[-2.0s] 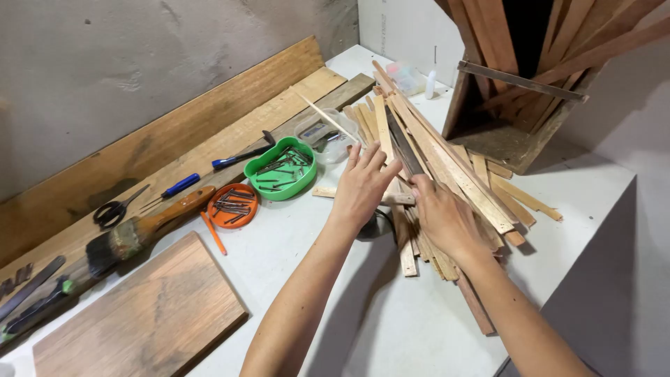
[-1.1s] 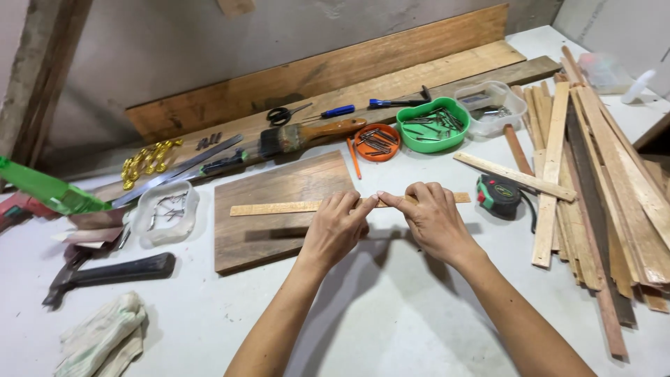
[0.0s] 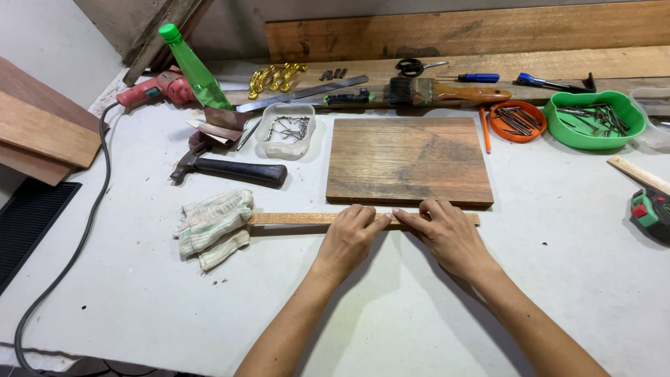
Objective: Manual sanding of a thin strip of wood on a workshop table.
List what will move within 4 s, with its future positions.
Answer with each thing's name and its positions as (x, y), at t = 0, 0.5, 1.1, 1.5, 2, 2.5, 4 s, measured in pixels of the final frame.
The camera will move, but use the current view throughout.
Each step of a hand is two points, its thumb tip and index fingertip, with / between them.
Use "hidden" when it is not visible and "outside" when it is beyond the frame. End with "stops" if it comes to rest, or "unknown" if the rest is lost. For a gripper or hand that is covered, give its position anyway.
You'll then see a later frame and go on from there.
thin wooden strip: (362, 219) (369, 216) (376, 214) (357, 215) stops
folded piece of sandpaper: (224, 118) (224, 118) (224, 118) (224, 118) (224, 118) (224, 118) (353, 207)
left hand: (371, 226)/(388, 214) (371, 222)/(387, 209) (361, 216)/(365, 195) (286, 204)/(290, 185) (228, 165)/(228, 150) (190, 141)/(194, 131) (346, 228)/(344, 199)
right hand: (411, 229)/(395, 212) (414, 223)/(398, 210) (387, 215)/(373, 193) (311, 210)/(299, 182) (256, 178)/(236, 155) (221, 158)/(217, 148) (366, 214)/(357, 193)

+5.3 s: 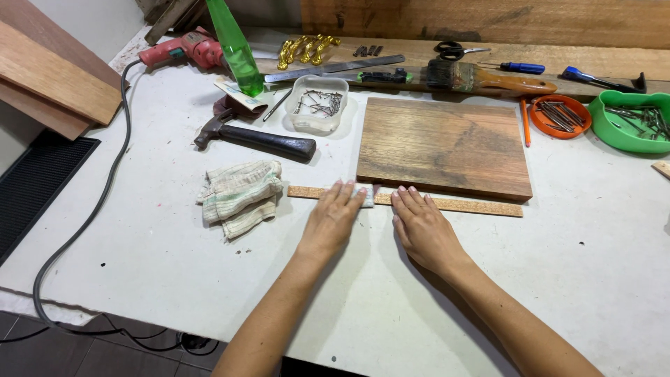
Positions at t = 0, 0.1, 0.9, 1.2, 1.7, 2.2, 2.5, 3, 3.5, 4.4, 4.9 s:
folded piece of sandpaper: (353, 196) (343, 195) (333, 192) (310, 191) (313, 193) (321, 194) (329, 196) (322, 193) (318, 195) (353, 199) (364, 197)
left hand: (346, 209)/(367, 190) (333, 210)/(356, 188) (329, 209)/(345, 186) (308, 208)/(322, 187) (309, 208)/(326, 188) (318, 206)/(336, 190) (321, 211)/(340, 192) (318, 208)/(333, 192) (319, 209)/(331, 194) (356, 211)/(366, 196) (361, 210)/(373, 195)
right hand: (396, 219)/(396, 195) (399, 219)/(397, 195) (388, 219)/(385, 192) (387, 219)/(380, 194) (397, 221)/(379, 195) (412, 216)/(379, 196) (409, 216)/(380, 197) (413, 213)/(379, 197) (410, 212)/(385, 198) (410, 212)/(389, 198) (412, 212)/(394, 198)

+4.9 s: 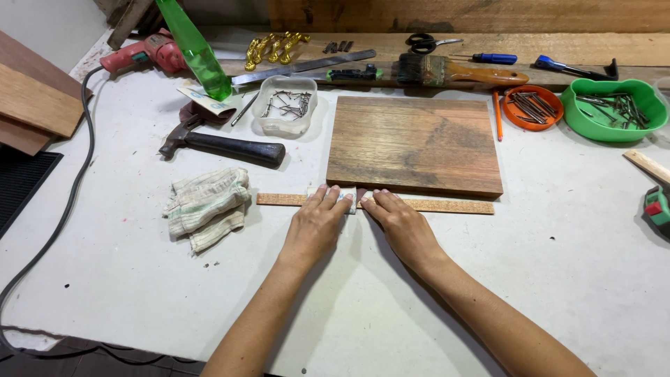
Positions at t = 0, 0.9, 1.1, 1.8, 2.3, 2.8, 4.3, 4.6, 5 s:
thin wooden strip: (375, 203) (376, 202) (374, 203) (369, 200) (369, 201) (377, 203) (420, 209) (489, 224) (535, 232)
folded piece of sandpaper: (337, 199) (352, 200) (363, 202) (413, 202) (432, 204) (441, 208) (485, 220) (558, 240) (608, 252)
left hand: (335, 212)/(346, 196) (347, 212)/(342, 191) (340, 212)/(339, 194) (331, 212)/(342, 196) (328, 214)/(345, 192) (342, 220)/(375, 196) (400, 217)/(414, 196) (466, 230)/(486, 209) (524, 245)/(561, 228)
right hand: (386, 213)/(368, 198) (359, 225)/(353, 191) (360, 224)/(363, 196) (392, 222)/(396, 195) (402, 225)/(410, 196) (411, 228)/(423, 199) (456, 232)/(455, 205) (522, 248)/(525, 220) (564, 259)/(573, 231)

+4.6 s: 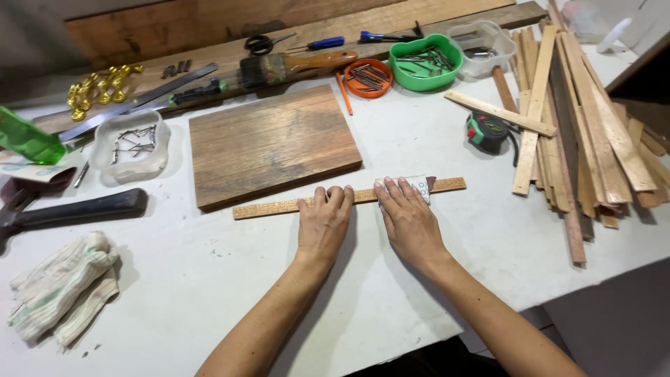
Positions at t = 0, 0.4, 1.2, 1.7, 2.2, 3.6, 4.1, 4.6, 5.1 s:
thin wooden strip: (352, 197) (388, 191) (396, 191) (392, 190) (391, 190) stops
folded piece of sandpaper: (405, 191) (442, 187) (495, 189) (483, 187) (472, 185) (444, 182) (434, 181) (438, 179) (438, 177)
left hand: (337, 209)/(345, 185) (385, 205)/(405, 180) (402, 205)/(421, 181) (400, 200)/(415, 182) (395, 203)/(406, 183) (394, 196)/(400, 181) (393, 194)/(398, 181) (384, 188)/(390, 189) (385, 182)/(392, 191)
right hand: (382, 208)/(377, 183) (415, 205)/(415, 179) (471, 202)/(470, 178) (464, 201)/(459, 179) (454, 200)/(448, 176) (423, 200)/(419, 175) (421, 197)/(415, 173) (421, 195)/(418, 169) (435, 191)/(417, 168)

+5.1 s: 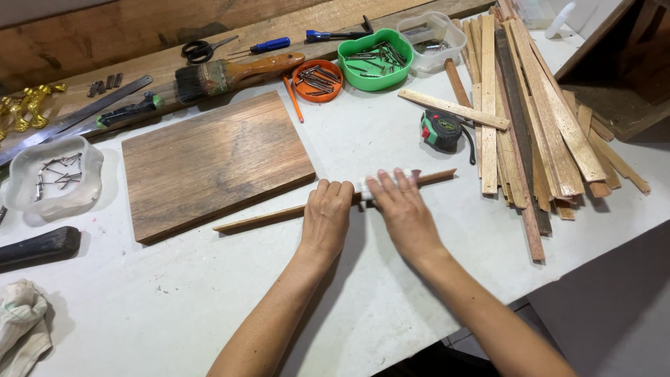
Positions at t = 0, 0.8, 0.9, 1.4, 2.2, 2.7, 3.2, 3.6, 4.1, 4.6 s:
thin wooden strip: (337, 201) (341, 200) (339, 201) (343, 200) (343, 201) (344, 199) (345, 200) (346, 200) (356, 200) (350, 202)
folded piece of sandpaper: (388, 184) (439, 180) (427, 182) (407, 186) (391, 192) (380, 190) (360, 194) (322, 197) (293, 206) (278, 213)
left hand: (335, 194)/(343, 203) (339, 198)/(343, 207) (338, 200)/(342, 207) (343, 203)/(347, 205) (345, 204)/(352, 200) (337, 207)/(347, 202) (357, 210)/(353, 195) (335, 205)/(330, 202) (303, 213)/(309, 202) (288, 219)/(296, 210)
right hand: (387, 199)/(367, 177) (424, 193)/(421, 173) (412, 195)/(405, 175) (394, 202)/(387, 179) (376, 210)/(371, 187) (367, 208)/(366, 180) (390, 206)/(390, 162) (369, 204)/(353, 189) (374, 201)/(364, 195) (370, 207)/(356, 195)

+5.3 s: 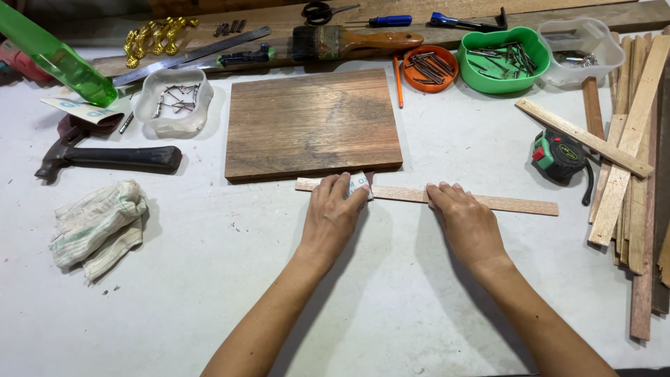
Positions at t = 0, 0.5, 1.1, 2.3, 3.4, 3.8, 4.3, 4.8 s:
thin wooden strip: (425, 196) (383, 198) (266, 205) (247, 206) (241, 209) stops
folded piece of sandpaper: (349, 187) (305, 197) (185, 221) (144, 226) (176, 225) (138, 234) stops
left hand: (361, 199)/(367, 190) (315, 211)/(321, 201) (198, 232)/(200, 218) (152, 243)/(163, 221) (179, 238)/(189, 218) (148, 245)/(156, 233) stops
right hand: (433, 203)/(432, 189) (401, 203)/(392, 190) (290, 202)/(277, 195) (260, 209)/(239, 203) (254, 215)/(230, 205) stops

